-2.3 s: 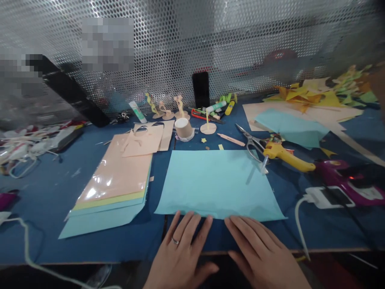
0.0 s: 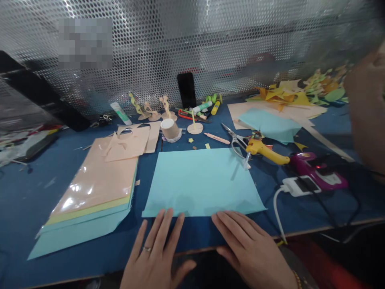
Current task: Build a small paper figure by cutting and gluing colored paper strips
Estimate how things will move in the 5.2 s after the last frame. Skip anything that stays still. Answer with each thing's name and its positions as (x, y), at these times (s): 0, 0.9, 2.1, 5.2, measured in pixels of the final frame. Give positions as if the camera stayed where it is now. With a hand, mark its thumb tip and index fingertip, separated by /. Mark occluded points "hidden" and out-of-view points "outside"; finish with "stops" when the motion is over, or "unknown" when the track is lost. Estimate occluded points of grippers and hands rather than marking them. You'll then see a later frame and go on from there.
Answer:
left hand: (191, 258)/(185, 218) (169, 249)/(160, 216) (155, 240)/(153, 212) unknown
right hand: (220, 241)/(213, 219) (275, 241)/(266, 217) (258, 237)/(242, 218) unknown

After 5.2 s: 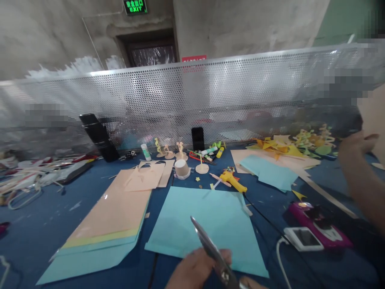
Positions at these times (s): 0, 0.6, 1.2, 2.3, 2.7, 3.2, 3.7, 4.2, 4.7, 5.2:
light blue paper sheet with folded edge: (206, 226) (200, 235) (200, 221) (217, 191) (229, 171) (191, 169) (194, 166) (192, 175) (206, 231) (207, 247)
large silver scissors: hidden hidden (253, 231) (343, 133) (255, 118) (273, 128) (242, 149) (234, 173) (270, 206) (231, 222)

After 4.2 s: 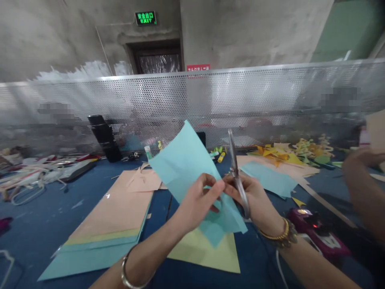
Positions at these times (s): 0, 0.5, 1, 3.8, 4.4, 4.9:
light blue paper sheet with folded edge: (194, 178) (206, 234) (206, 251) (205, 214) stops
large silver scissors: (236, 175) (266, 211) (233, 227) hidden hidden hidden
left hand: (223, 183)/(222, 188) (181, 221)/(175, 217) (175, 251)/(171, 254) unknown
right hand: (219, 188)/(222, 189) (251, 214)/(245, 215) (237, 246)/(238, 246) (205, 141)/(204, 142) unknown

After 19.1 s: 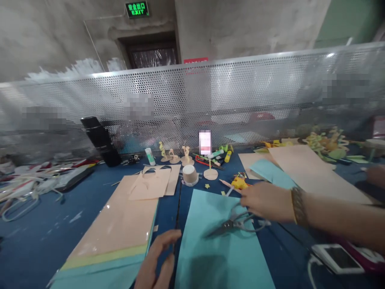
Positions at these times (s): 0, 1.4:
left hand: (171, 246)/(177, 231) (187, 238)/(187, 236)
right hand: (247, 204)/(248, 206) (257, 223)/(244, 222)

